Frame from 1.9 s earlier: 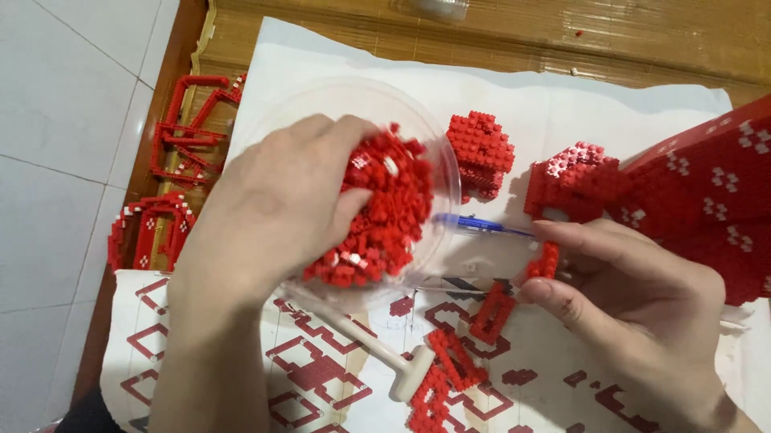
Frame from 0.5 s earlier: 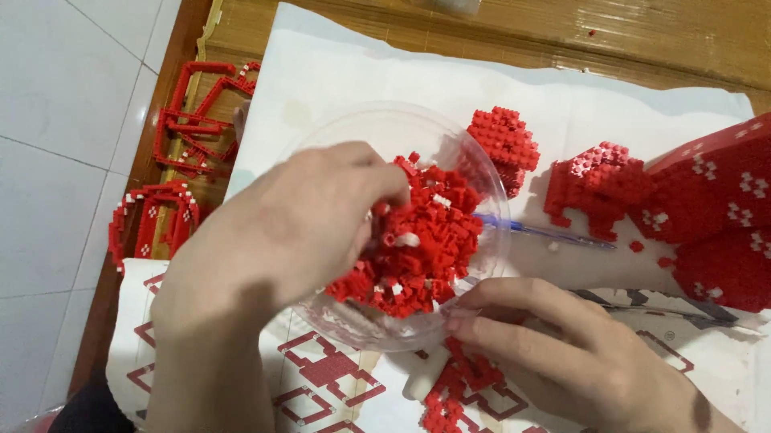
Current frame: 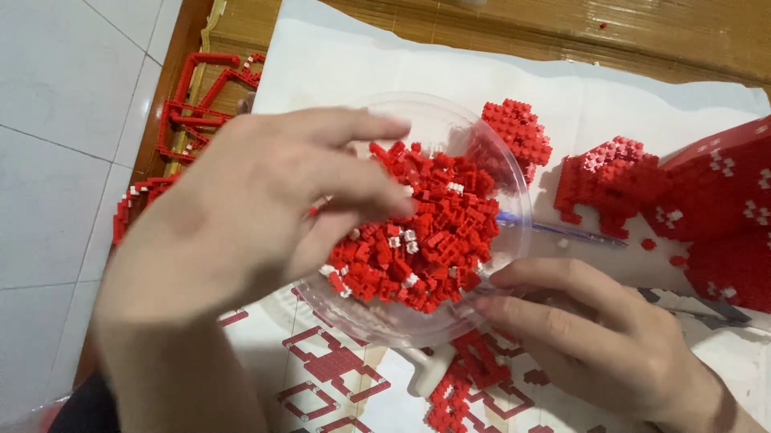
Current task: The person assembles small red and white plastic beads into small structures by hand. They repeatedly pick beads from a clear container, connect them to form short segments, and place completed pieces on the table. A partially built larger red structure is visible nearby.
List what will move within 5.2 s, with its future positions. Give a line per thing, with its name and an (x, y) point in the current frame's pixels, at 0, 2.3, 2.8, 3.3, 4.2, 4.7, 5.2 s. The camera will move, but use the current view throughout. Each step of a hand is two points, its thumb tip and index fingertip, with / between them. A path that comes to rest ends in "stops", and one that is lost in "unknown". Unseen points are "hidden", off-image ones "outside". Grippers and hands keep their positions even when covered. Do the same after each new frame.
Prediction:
left hand: (353, 211)/(399, 210) (385, 247)/(427, 194) (374, 166)/(381, 160) (338, 246)/(381, 199) (456, 294)/(492, 265) (372, 202)/(397, 195) (385, 173)/(407, 151)

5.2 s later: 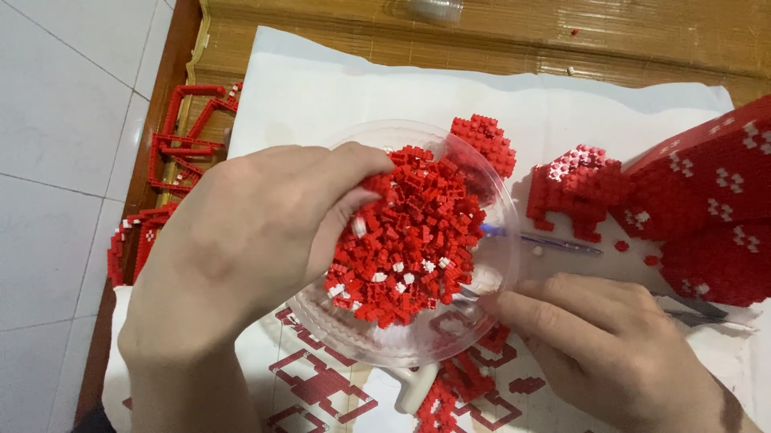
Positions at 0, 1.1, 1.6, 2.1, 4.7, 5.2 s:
left hand: (359, 197)/(379, 174) (356, 304)/(382, 290) outside outside unknown
right hand: (515, 310)/(496, 302) (513, 321)/(490, 304) (490, 351)/(468, 323) (500, 323)/(485, 304) unknown

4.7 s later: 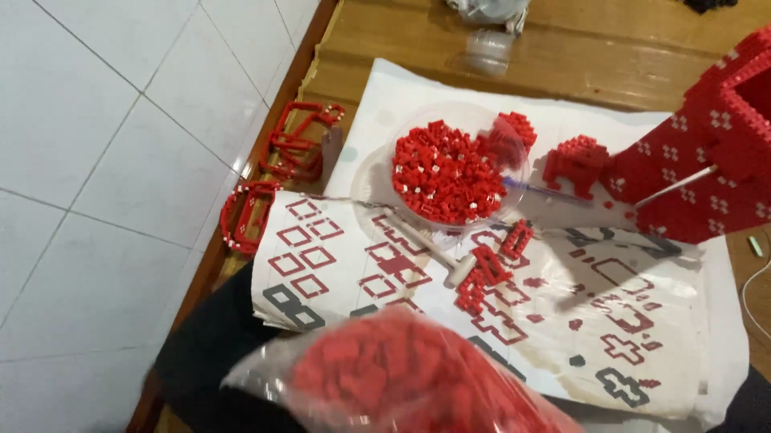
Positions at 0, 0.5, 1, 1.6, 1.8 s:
plastic bag of red beads: hidden hidden (369, 370) (305, 214) (312, 199)

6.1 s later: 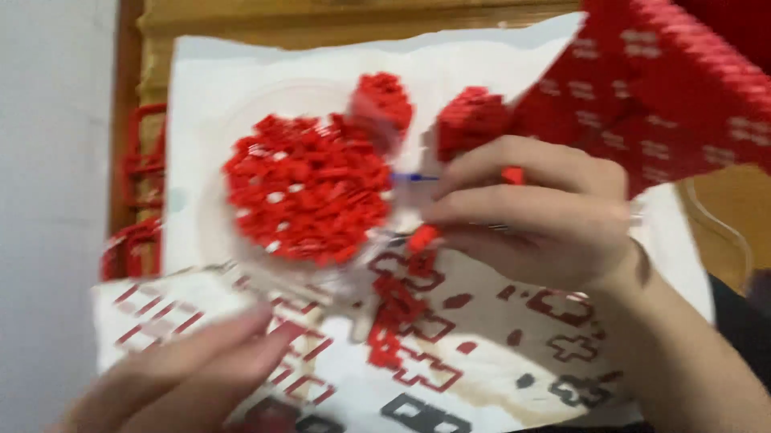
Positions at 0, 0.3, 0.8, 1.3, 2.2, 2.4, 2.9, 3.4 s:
small red bead segment: (512, 176) (518, 181) (517, 139) (537, 172) hidden hidden (473, 166) (489, 112)
small red brick bead: (422, 237) (432, 229) (435, 180) (437, 231) (505, 113) (474, 151) (473, 166) hidden
small red brick bead: hidden hidden hidden hidden (433, 148) (436, 152) (455, 161) hidden
left hand: (176, 343)/(170, 363) outside (205, 422)/(190, 392) unknown
right hand: (432, 236)/(436, 212) (440, 224)/(442, 204) (442, 186)/(448, 167) (440, 232)/(449, 203) (494, 132)/(506, 101) (476, 149)/(501, 138) (471, 213)/(466, 144) (485, 129)/(485, 98)

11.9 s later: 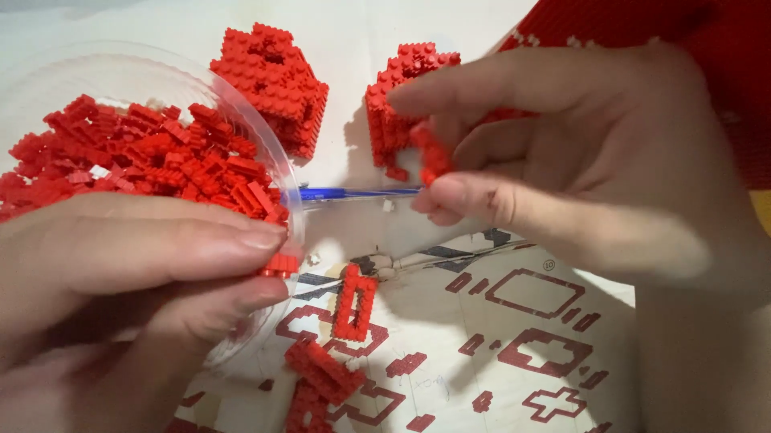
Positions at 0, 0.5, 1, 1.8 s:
small red bead segment: (431, 154) (390, 224) (370, 236) (357, 251)
small red brick bead: hidden (350, 277) (349, 247) (336, 250)
right hand: (441, 184)/(412, 125) (423, 265)/(421, 205) (420, 275)/(426, 223) (417, 272)/(420, 229)

